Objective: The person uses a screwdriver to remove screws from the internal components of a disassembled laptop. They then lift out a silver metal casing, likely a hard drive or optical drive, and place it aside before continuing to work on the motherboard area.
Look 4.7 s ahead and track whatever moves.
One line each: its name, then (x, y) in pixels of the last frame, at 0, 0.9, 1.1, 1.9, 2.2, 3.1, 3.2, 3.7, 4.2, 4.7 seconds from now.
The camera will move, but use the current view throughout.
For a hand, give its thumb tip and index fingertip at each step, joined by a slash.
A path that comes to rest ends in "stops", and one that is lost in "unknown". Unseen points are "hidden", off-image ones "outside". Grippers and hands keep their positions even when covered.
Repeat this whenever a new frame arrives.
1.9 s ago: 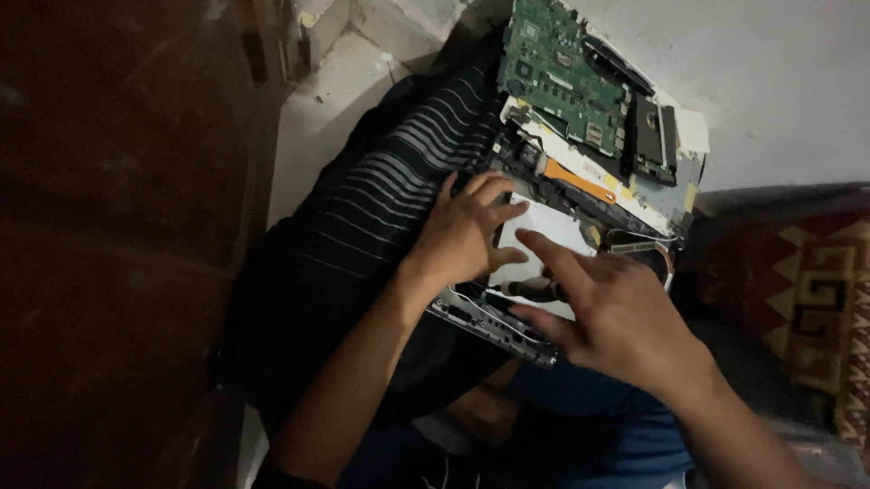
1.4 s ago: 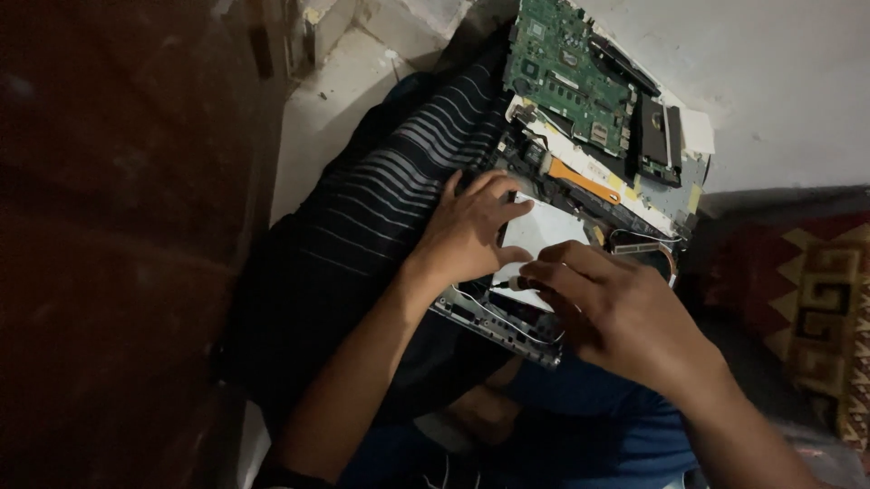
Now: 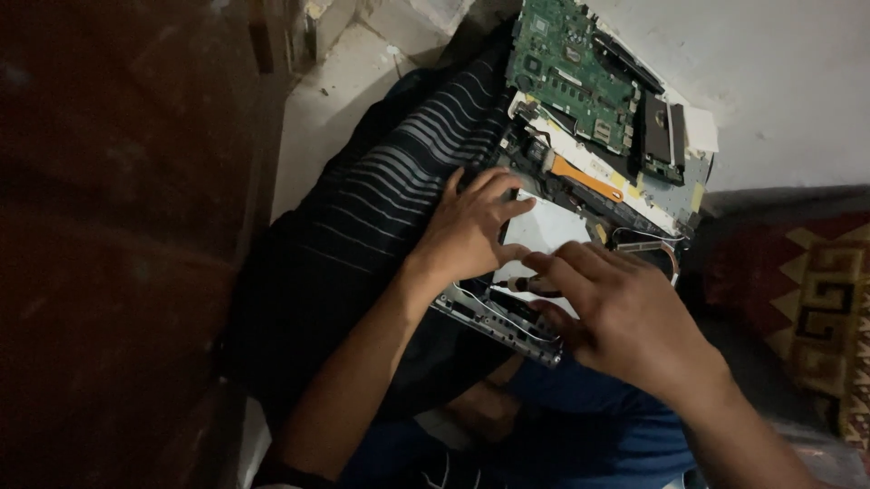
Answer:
right hand: (539, 303)/(523, 263) (525, 297)/(522, 247) (545, 303)/(509, 262) (542, 312)/(514, 275) (540, 311)/(514, 255) (523, 293)/(538, 239) (536, 303)/(529, 235) (544, 306)/(520, 249) (547, 300)/(529, 248) (542, 303)/(518, 250)

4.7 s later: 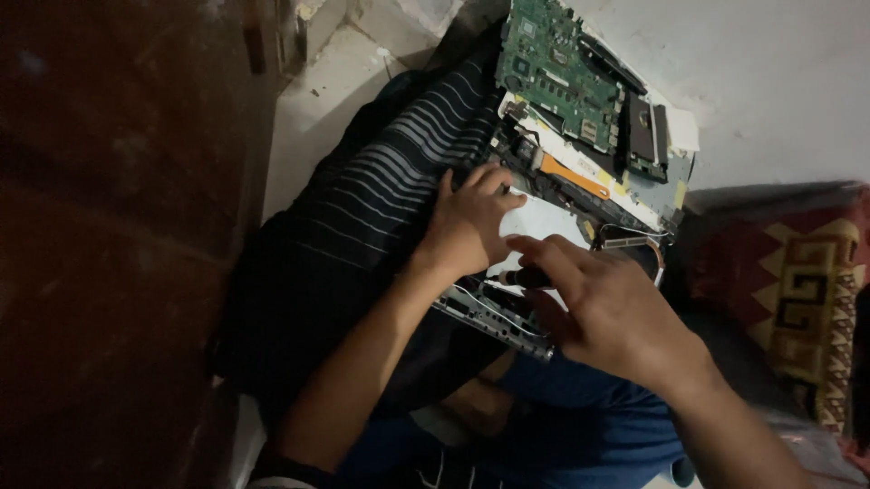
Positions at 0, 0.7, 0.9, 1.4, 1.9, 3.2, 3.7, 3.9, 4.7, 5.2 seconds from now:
black and white screwdriver: (530, 278) (536, 273) (538, 272) (536, 275) (534, 276) (529, 291) (539, 304) (551, 311) (550, 316) (539, 307)
silver optical drive: (540, 240) (535, 247) (534, 248) (530, 245) (531, 244) (531, 250) (531, 252) (530, 249) (535, 191) (524, 178)
left hand: (518, 241)/(522, 202) (474, 280)/(514, 253) (473, 273)/(510, 256) (471, 287)/(507, 250) (475, 284)/(503, 233) (494, 273)/(488, 278) (509, 279)/(500, 286) (505, 275)/(500, 280) (511, 252)/(513, 235) (495, 238)/(506, 221)
right hand: (532, 296)/(508, 245) (524, 282)/(532, 236) (543, 290)/(524, 244) (541, 293)/(528, 251) (544, 297)/(531, 267) (554, 321)/(534, 292) (570, 343)/(558, 307) (590, 354)/(565, 324) (562, 361)/(570, 335) (538, 333)/(568, 331)

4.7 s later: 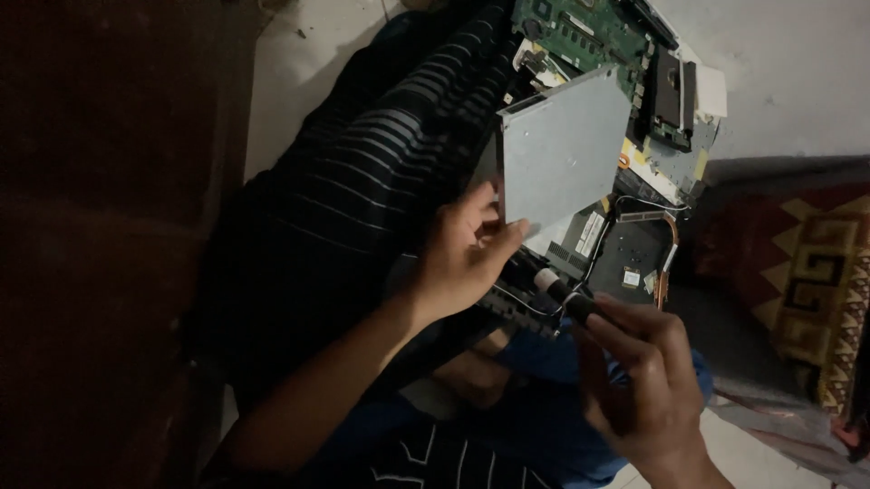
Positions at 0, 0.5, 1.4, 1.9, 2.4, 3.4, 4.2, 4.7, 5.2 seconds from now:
black and white screwdriver: (570, 299) (557, 288) (547, 285) (554, 285) (540, 290) (540, 291) (600, 294) (778, 289) (747, 230)
silver optical drive: (560, 156) (549, 139) (530, 143) (525, 135) (517, 131) (520, 137) (554, 155) (552, 198) (535, 213)
left hand: (529, 226)/(531, 206) (512, 211)/(524, 190) (507, 212)/(515, 201) (503, 211)/(511, 196) (497, 208)/(505, 193) (500, 213)/(507, 206) (524, 213)/(527, 217) (550, 206)/(548, 192) (558, 209)/(530, 180)
right hand: (580, 347)/(593, 322) (554, 315)/(589, 316) (547, 317)/(565, 299) (562, 316)/(579, 287) (541, 316)/(560, 295) (548, 342)/(560, 299) (588, 312)/(613, 289) (782, 298)/(798, 292) (738, 234)/(756, 223)

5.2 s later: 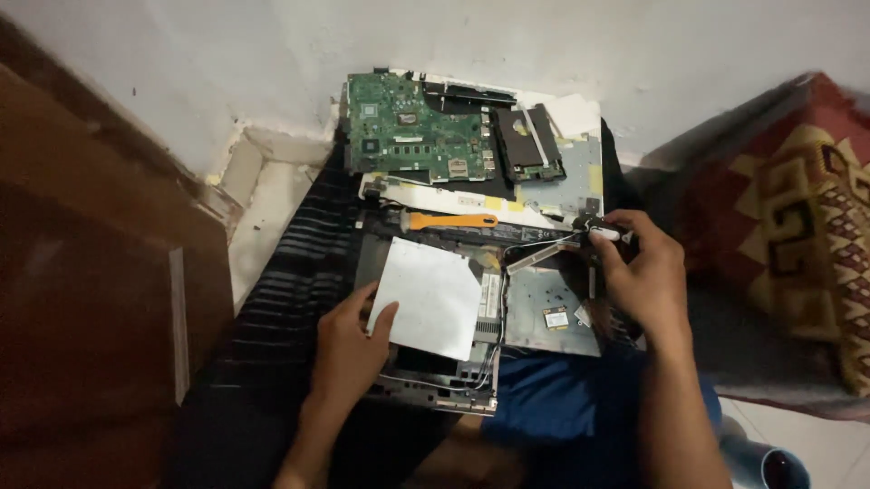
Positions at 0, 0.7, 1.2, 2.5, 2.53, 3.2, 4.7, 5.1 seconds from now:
black and white screwdriver: (601, 231) (602, 230) (543, 282) (576, 298) (576, 298) (629, 253) (634, 239) (631, 239)
silver optical drive: (427, 297) (421, 305) (404, 303) stops
left hand: (395, 302)/(376, 285) (429, 300)/(421, 272) (469, 272)/(476, 266) (505, 295)/(497, 295) (504, 295)/(496, 295) (544, 247)/(550, 203) (510, 207)/(500, 206) (510, 180)/(503, 185)
right hand: (595, 239)/(605, 220) (606, 243)/(616, 229) (548, 298)/(561, 278) (584, 308)/(590, 290) (583, 308)/(589, 290) (634, 261)/(645, 246) (646, 246)/(652, 235) (644, 247)/(651, 236)

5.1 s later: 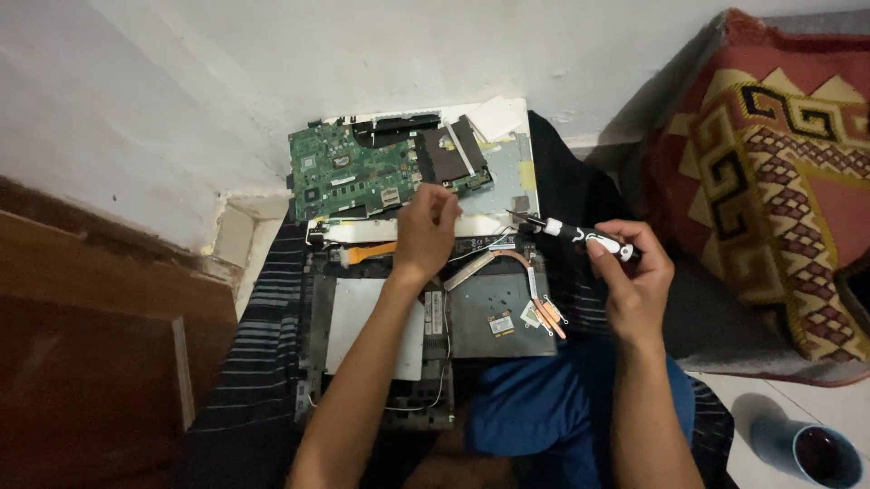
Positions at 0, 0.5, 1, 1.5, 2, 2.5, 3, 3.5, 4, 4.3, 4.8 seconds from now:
black and white screwdriver: (578, 235) (527, 266) (497, 293) (493, 302) stops
left hand: (454, 195)/(451, 200) (399, 244)/(397, 246) (400, 276)/(397, 251) (406, 281)/(398, 263) (411, 283)/(403, 269) (411, 282)/(403, 272) (410, 283)/(400, 275) (412, 280)/(403, 273) (414, 282)/(403, 276) stops
right hand: (591, 242)/(599, 229) (535, 276)/(542, 258) (506, 305)/(517, 284) (498, 313)/(509, 296) stops

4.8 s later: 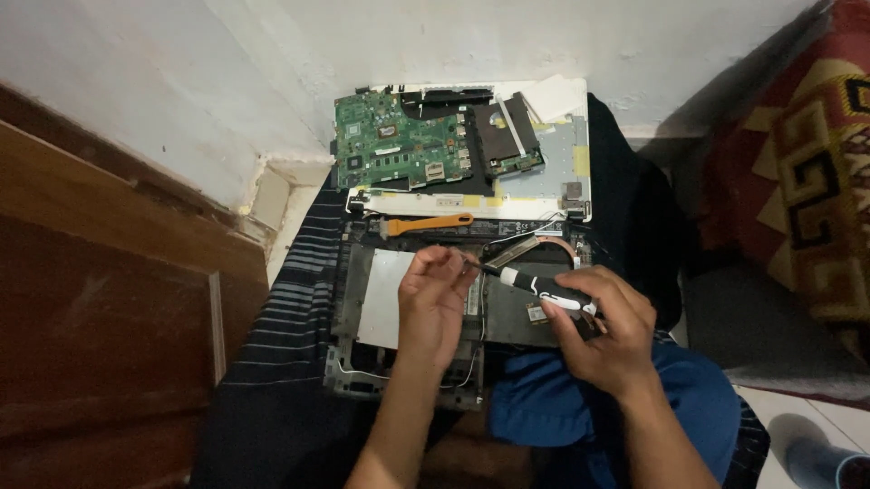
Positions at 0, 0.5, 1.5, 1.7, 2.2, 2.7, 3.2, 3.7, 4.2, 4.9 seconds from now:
black and white screwdriver: (538, 285) (531, 291) (505, 289) (490, 280) (424, 271) (383, 264) (378, 257) (369, 236) (372, 222) (368, 216)
small metal bracket: hidden hidden (431, 283) (417, 282) (367, 286) (344, 290) (346, 283) (361, 268) (377, 251) hidden
left hand: (457, 258)/(447, 256) (457, 263)/(442, 268) (383, 295)/(387, 289) (336, 279)/(342, 271) (311, 270)/(357, 268) (334, 273)/(369, 271) (347, 275)/(367, 258) (352, 267)/(366, 249) (385, 264)/(382, 236) (381, 264)/(383, 238)
right hand: (543, 298)/(556, 278) (533, 304)/(545, 287) (522, 301)/(528, 282) (503, 294)/(506, 273) (441, 285)/(435, 262) (397, 269)/(390, 255) (399, 260)/(378, 228) (385, 243)/(366, 206) (381, 232)/(370, 200) (370, 229)/(364, 201)

